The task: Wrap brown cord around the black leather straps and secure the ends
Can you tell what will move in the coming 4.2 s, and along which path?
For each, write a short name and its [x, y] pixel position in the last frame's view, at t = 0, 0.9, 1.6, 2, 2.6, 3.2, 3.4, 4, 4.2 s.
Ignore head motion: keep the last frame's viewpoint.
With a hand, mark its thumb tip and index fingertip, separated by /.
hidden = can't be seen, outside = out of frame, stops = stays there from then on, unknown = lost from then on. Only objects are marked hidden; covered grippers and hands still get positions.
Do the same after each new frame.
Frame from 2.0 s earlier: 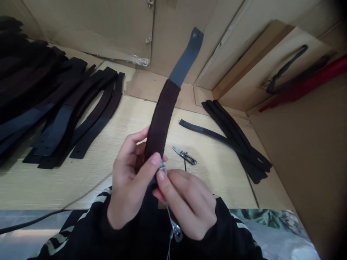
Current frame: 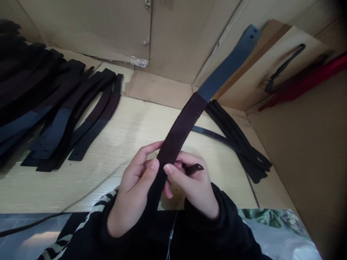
black strap with brown wrapping: [180, 130] [291, 32] [252, 100] hidden [198, 64] [206, 62] [195, 62] hidden hidden
flat pointed metal tool: [185, 170] hidden [281, 122] hidden hidden [270, 25] [250, 42] [219, 42] hidden
left hand: [161, 158]/[166, 142] [233, 145]/[256, 139] [228, 129]/[275, 81] unknown
right hand: [160, 172]/[165, 173] [280, 79]/[272, 105] [328, 82]/[305, 113] unknown

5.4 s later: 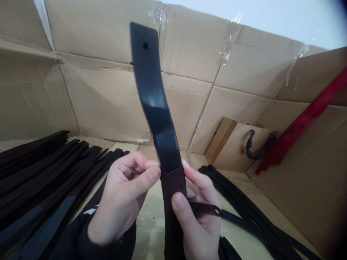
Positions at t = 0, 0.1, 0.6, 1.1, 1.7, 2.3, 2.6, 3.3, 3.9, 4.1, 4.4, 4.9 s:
black strap with brown wrapping: [173, 227] [172, 228] [166, 222] [160, 215] [161, 238] [161, 237] [161, 238] [173, 238] [177, 238] [176, 236] [178, 235] [182, 236]
flat pointed metal tool: [198, 207] [196, 207] [189, 207] [233, 197] [228, 196] [229, 195] [227, 194] [213, 172] [215, 172] [207, 172] stops
left hand: [167, 169]/[152, 177] [168, 172]/[149, 181] [160, 166]/[139, 159] [168, 178]/[151, 172] [176, 186]/[159, 180] [175, 186]/[160, 182] [175, 187]/[159, 184] [183, 194]/[171, 185] [188, 189]/[172, 183] [185, 182]/[169, 180] [186, 182]/[173, 179] [189, 196]/[178, 176]
right hand: [174, 195]/[184, 166] [170, 195]/[182, 167] [162, 194]/[178, 168] [269, 172]/[210, 183] [229, 186]/[219, 190] [233, 181]/[221, 190] [223, 178]/[216, 188] [204, 160]/[229, 152] [213, 161]/[216, 147] [205, 160]/[213, 145] [203, 158]/[215, 151] [204, 158]/[218, 153]

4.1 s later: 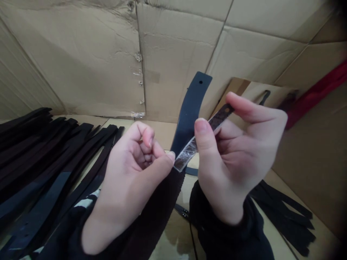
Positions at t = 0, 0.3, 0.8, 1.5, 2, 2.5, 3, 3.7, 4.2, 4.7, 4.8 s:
black strap with brown wrapping: [156, 219] [159, 217] [165, 217] [158, 215] [159, 214] [159, 213] [160, 215] [162, 219] [163, 224] [154, 221] [153, 222]
flat pointed metal tool: [204, 137] [201, 137] [204, 138] [227, 141] [234, 140] [233, 143] [215, 140] [205, 138] [206, 141] [208, 141] [211, 144]
left hand: [174, 152]/[151, 151] [175, 152]/[157, 149] [179, 169]/[164, 145] [174, 165]/[163, 147] [177, 166]/[164, 146] [177, 164]/[168, 144] [179, 157]/[162, 145] [181, 157]/[160, 153] [184, 161]/[161, 154] [173, 148]/[146, 153] [172, 147]/[142, 153]
right hand: [203, 120]/[217, 94] [200, 117]/[219, 103] [201, 118]/[225, 105] [238, 120]/[279, 105] unknown

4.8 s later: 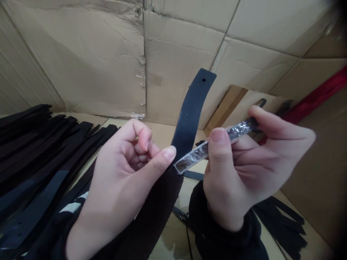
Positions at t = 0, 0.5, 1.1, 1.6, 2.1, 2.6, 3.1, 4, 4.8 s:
black strap with brown wrapping: [156, 220] [161, 219] [158, 219] [160, 222] [161, 223] [161, 223] [160, 220] [151, 199] hidden
flat pointed metal tool: [213, 147] [208, 146] [206, 150] [211, 149] [223, 150] [220, 151] [224, 150] [171, 164] [189, 164]
left hand: [175, 149]/[147, 153] [177, 152]/[150, 158] [174, 150]/[145, 158] [176, 150]/[146, 159] [179, 152]/[153, 162] [178, 154]/[154, 163] [175, 148]/[153, 158] [149, 137]/[139, 118] [160, 156]/[120, 148]
right hand: [208, 133]/[254, 117] [208, 128]/[237, 115] [206, 133]/[238, 121] [215, 130]/[245, 119] [229, 129]/[260, 123] [229, 131]/[260, 123] [245, 128]/[269, 122] [157, 141]/[151, 146] [172, 158]/[174, 155]

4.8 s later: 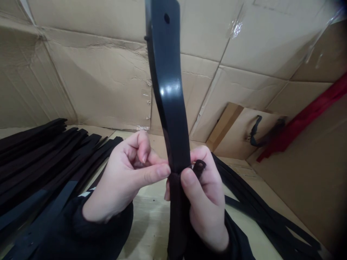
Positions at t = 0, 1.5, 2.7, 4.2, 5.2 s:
black strap with brown wrapping: [178, 220] [178, 220] [174, 210] [169, 215] [194, 189]
flat pointed metal tool: [195, 176] [199, 182] [197, 180] [193, 181] [243, 168]
left hand: [174, 169]/[145, 162] [168, 185]/[139, 170] [166, 171]/[177, 168] [161, 177]/[169, 172] [193, 227]/[183, 225]
right hand: [182, 170]/[183, 168] [174, 178]/[184, 173] [179, 166]/[184, 166] [177, 166]/[180, 167] [226, 146]/[232, 150]

